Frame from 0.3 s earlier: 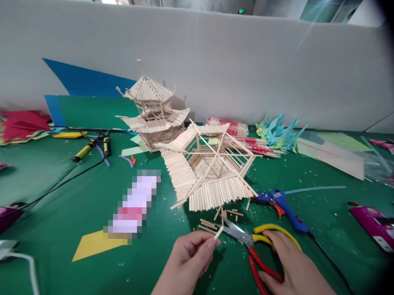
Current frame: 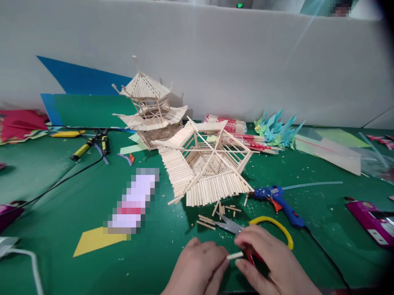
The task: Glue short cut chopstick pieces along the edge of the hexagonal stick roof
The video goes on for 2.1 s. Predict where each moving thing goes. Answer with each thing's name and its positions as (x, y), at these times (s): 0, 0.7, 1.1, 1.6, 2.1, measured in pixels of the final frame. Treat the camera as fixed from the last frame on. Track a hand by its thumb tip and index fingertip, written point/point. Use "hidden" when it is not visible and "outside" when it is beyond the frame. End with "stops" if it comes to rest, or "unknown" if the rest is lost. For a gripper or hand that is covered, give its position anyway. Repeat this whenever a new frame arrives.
long wooden chopstick piece: (227, 258) (192, 239) (177, 231) (174, 224) (163, 229)
short wooden chopstick piece: hidden hidden hidden (209, 231) (206, 244)

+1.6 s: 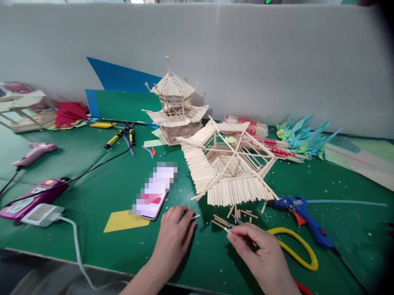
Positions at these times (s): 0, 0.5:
long wooden chopstick piece: (192, 218) (184, 221)
short wooden chopstick piece: (228, 231) (226, 244)
left hand: (193, 223)/(196, 216) (222, 245)/(230, 254)
right hand: (231, 236)/(228, 241) (231, 245)/(226, 248)

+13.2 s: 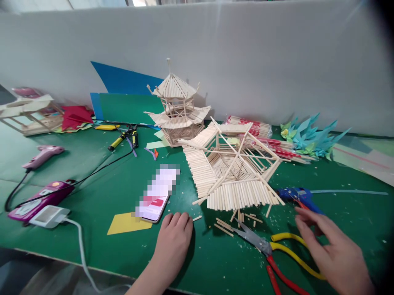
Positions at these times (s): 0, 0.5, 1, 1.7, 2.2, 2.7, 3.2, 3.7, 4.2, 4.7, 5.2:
long wooden chopstick piece: (193, 220) (188, 229) (199, 218) (201, 216) (199, 231) (200, 232) stops
left hand: (186, 223)/(194, 223) (190, 233)/(191, 235) (202, 218)/(200, 225) (201, 214)/(203, 224) (205, 210)/(205, 223) (206, 209)/(205, 221) (206, 207)/(209, 215) (207, 204)/(209, 214) (207, 206)/(209, 213) (208, 205)/(211, 209) (209, 206)/(207, 219)

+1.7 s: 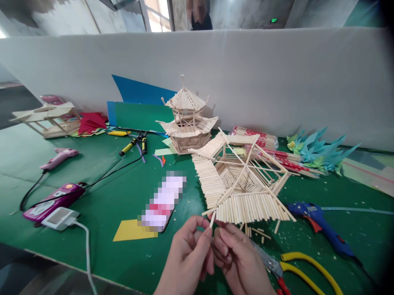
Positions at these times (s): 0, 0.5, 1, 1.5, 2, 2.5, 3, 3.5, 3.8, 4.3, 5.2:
long wooden chopstick piece: (211, 227) (209, 243) (210, 243) (211, 243) (211, 243) (211, 244) (213, 244) stops
left hand: (211, 225)/(213, 235) (215, 221)/(215, 234) (216, 219)/(215, 232) (216, 218)/(219, 226) (217, 215)/(219, 225) (217, 217)/(219, 224) (218, 215)/(222, 220) (219, 217)/(217, 230) (220, 216)/(217, 227) stops
right hand: (220, 229)/(211, 226) (221, 228)/(222, 247) (222, 227)/(226, 249) (223, 227)/(227, 249) (223, 227)/(229, 250) (224, 227)/(227, 248) (225, 228)/(227, 247) (224, 226)/(226, 248) (224, 226)/(228, 248) (225, 227)/(228, 247) (227, 228)/(228, 245)

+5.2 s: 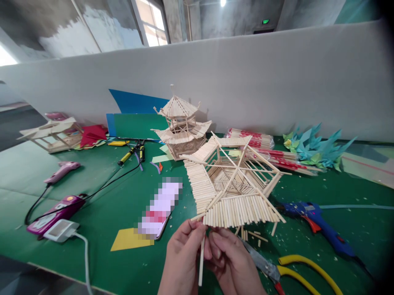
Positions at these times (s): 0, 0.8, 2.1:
snips with red and yellow handles: (273, 272) (273, 272) outside
long wooden chopstick piece: (202, 251) (229, 260) (228, 263)
left hand: (206, 221)/(207, 233) (233, 259)/(232, 261) (236, 261)/(236, 269)
right hand: (213, 234)/(216, 251) (309, 291)/(302, 269) outside

